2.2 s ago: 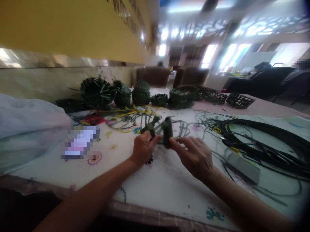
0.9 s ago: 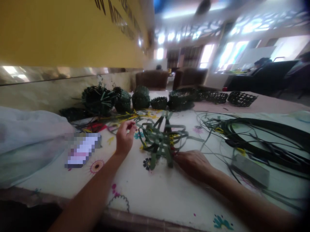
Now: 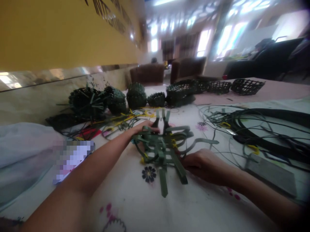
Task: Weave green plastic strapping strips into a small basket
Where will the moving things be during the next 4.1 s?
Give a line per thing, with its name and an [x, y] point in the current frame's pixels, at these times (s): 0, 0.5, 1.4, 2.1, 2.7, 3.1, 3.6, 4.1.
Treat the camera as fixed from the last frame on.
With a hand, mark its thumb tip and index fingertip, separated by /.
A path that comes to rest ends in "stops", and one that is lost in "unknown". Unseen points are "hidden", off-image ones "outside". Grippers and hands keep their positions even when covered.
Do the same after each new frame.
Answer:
partly woven green basket: [164, 147] [162, 146] [162, 141] [165, 134] [166, 133] [172, 131] [168, 135] [167, 139]
left hand: [160, 132]/[157, 133] [159, 128]/[157, 131] [164, 187]/[169, 187] [166, 147]/[163, 146] [164, 144]/[157, 146] [165, 147]/[160, 135] [174, 156]/[170, 149] [173, 158]/[169, 156]
right hand: [187, 164]/[189, 173] [187, 162]/[186, 169] [180, 159]/[176, 162] [182, 148]/[179, 149] [185, 150]/[178, 147] [192, 146]/[185, 144] [182, 157]/[179, 155] [187, 158]/[187, 161]

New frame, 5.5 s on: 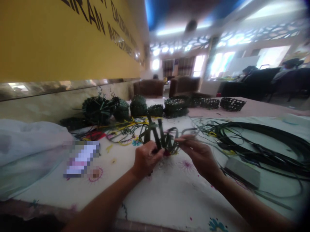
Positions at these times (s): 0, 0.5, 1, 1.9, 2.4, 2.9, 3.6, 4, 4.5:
partly woven green basket: [161, 137] [162, 137] [161, 137] [147, 131] [138, 131] [143, 131] [152, 135] [158, 137] [157, 138]
long thin green strapping strip: hidden [188, 137] [190, 144] [199, 124] hidden hidden [175, 120] [179, 120] [186, 124]
left hand: [162, 149]/[156, 155] [162, 150]/[156, 155] [163, 150]/[157, 155] [148, 139]/[144, 146] [145, 139]/[141, 144] [149, 141]/[145, 147] [159, 149]/[155, 153] [162, 152]/[159, 155] [159, 148]/[155, 154]
right hand: [179, 145]/[175, 140] [176, 148]/[175, 148] [181, 150]/[177, 152] [247, 117]/[238, 119] unknown

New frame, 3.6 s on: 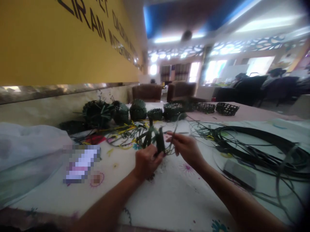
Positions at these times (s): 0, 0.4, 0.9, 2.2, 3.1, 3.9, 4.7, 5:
partly woven green basket: [155, 139] [160, 141] [160, 142] [158, 141] [155, 139] [153, 139] [164, 131] [162, 134]
long thin green strapping strip: [176, 125] [181, 125] [188, 128] [178, 124] hidden hidden hidden hidden
left hand: [161, 153]/[158, 157] [165, 155]/[161, 159] [161, 151]/[158, 158] [161, 150]/[157, 157] [155, 146]/[152, 156] [153, 145]/[154, 153] [149, 143]/[147, 134] [150, 143]/[145, 133]
right hand: [168, 138]/[166, 134] [169, 140]/[166, 140] [175, 140]/[175, 141] [177, 137]/[172, 135] [164, 149]/[161, 147] [165, 151]/[164, 155] [179, 139]/[176, 138] [181, 139]/[177, 137]

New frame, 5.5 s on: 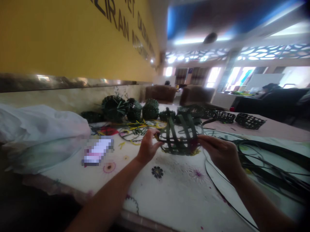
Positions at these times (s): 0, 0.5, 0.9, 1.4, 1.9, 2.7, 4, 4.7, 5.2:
partly woven green basket: [178, 137] [178, 135] [178, 134] [177, 135] [177, 137] [173, 139] [171, 140] [168, 138] [167, 137]
left hand: [164, 142]/[159, 133] [164, 140]/[160, 134] [162, 140]/[159, 136] [167, 144]/[165, 136] [172, 149]/[174, 144] [176, 149]/[171, 145] [176, 153]/[174, 152] [174, 150]/[170, 148] [172, 150]/[169, 147]
right hand: [199, 141]/[196, 138] [198, 141]/[195, 138] [196, 141]/[193, 139] [190, 144]/[185, 143] [182, 149]/[178, 149] [178, 154]/[175, 157] [177, 153]/[178, 154] [179, 152]/[182, 151] [186, 149]/[181, 150]

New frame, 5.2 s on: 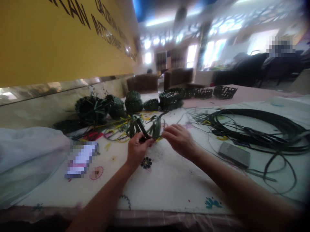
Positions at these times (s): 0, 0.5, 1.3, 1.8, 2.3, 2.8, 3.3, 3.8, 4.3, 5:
left hand: [153, 139]/[151, 137] [155, 143]/[154, 143] [154, 142]/[153, 145] [154, 142]/[152, 145] [153, 142]/[152, 144] [153, 142]/[152, 143] [152, 140]/[151, 143] [149, 136]/[147, 142] [148, 134]/[147, 139] [146, 135]/[144, 142]
right hand: [165, 135]/[162, 138] [165, 135]/[163, 139] [162, 136]/[160, 138] [159, 136]/[159, 140] [160, 135]/[161, 140] [165, 130]/[160, 133] [157, 144]/[156, 134] [157, 140]/[155, 140] [159, 140]/[155, 141] [155, 145]/[153, 142]

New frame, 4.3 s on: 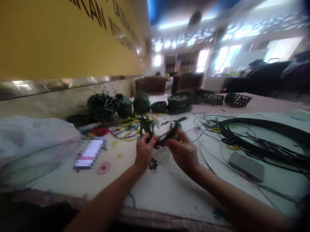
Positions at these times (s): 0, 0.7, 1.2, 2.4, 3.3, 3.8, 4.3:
partly woven green basket: [158, 132] [158, 134] [161, 135] [162, 129] [163, 134] [163, 132] [166, 131]
left hand: [158, 135]/[157, 140] [156, 136]/[153, 143] [158, 137]/[155, 143] [163, 142]/[162, 135] [166, 146]/[163, 141] [162, 144]/[162, 144] [162, 141]/[159, 144]
right hand: [168, 142]/[164, 143] [163, 146]/[161, 144] [164, 146]/[161, 145] [168, 140]/[165, 137] unknown

